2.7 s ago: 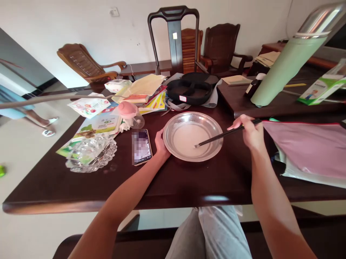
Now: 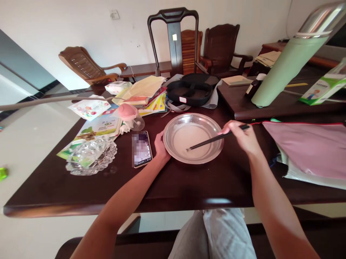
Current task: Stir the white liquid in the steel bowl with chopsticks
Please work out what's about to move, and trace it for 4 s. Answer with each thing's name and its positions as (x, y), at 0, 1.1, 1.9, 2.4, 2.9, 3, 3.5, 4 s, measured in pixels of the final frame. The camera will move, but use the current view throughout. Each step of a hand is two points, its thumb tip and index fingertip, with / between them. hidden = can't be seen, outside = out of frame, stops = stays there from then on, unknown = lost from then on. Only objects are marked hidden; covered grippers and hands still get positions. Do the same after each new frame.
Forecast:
pair of black chopsticks: (219, 137) (217, 131) (211, 136) (212, 134) (216, 134) (226, 130) stops
right hand: (227, 122)/(226, 135) (225, 122)/(224, 131) (221, 126)/(221, 136) (222, 124)/(222, 135) (223, 124)/(222, 132) (236, 116)/(232, 129) stops

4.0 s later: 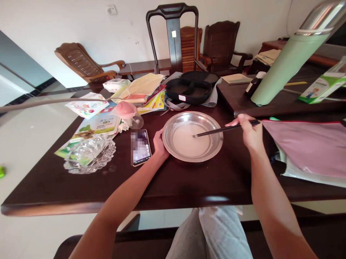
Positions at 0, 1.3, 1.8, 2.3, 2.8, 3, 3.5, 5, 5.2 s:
pair of black chopsticks: (226, 129) (211, 135) (211, 134) (211, 134) (211, 134) (226, 128) (225, 129) (226, 129) (218, 135)
right hand: (236, 113)/(232, 127) (221, 123)/(220, 133) (220, 123)/(220, 134) (220, 123)/(219, 133) (220, 122)/(222, 134) (237, 112)/(234, 127) (235, 113)/(232, 128) (238, 113)/(231, 128) (227, 120)/(226, 132)

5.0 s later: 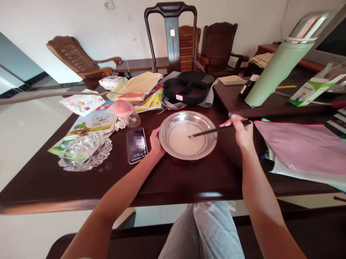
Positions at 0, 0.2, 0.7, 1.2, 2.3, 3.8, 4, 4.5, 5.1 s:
pair of black chopsticks: (220, 129) (212, 135) (212, 134) (214, 135) (205, 134) (206, 134) (221, 129) (220, 129) (222, 133)
right hand: (230, 114)/(224, 128) (220, 120)/(220, 132) (221, 120)/(219, 132) (223, 119)/(221, 132) (213, 124)/(214, 134) (214, 124)/(212, 133) (232, 113)/(225, 127) (231, 114)/(224, 127) (233, 114)/(226, 129)

